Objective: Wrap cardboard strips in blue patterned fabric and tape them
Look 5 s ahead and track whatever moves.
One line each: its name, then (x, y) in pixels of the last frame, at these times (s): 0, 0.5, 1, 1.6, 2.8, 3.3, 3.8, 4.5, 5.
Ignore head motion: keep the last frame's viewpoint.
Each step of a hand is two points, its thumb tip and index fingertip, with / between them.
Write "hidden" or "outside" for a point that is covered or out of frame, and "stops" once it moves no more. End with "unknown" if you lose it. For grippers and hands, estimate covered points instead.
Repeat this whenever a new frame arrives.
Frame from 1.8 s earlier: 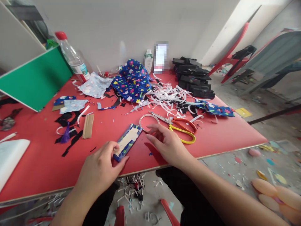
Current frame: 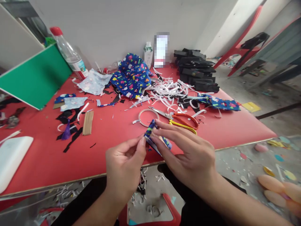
cardboard strip wrapped in blue patterned fabric: (158, 138) (158, 138) (158, 137) (159, 138) (156, 152) (157, 154) (145, 144) (133, 142) (136, 143)
left hand: (146, 136)/(149, 134) (149, 138)/(151, 136) (147, 139)/(148, 135) (146, 139)/(146, 136) (145, 135)/(142, 135) (144, 139)/(143, 137) (131, 127)/(128, 129) (108, 133)/(111, 130) (122, 130)/(122, 121)
right hand: (156, 135)/(153, 132) (154, 138)/(150, 139) (153, 135)/(149, 133) (150, 135)/(147, 131) (152, 134)/(151, 129) (152, 135)/(153, 137) (165, 128)/(163, 130) (171, 112)/(166, 109) (107, 94)/(107, 91)

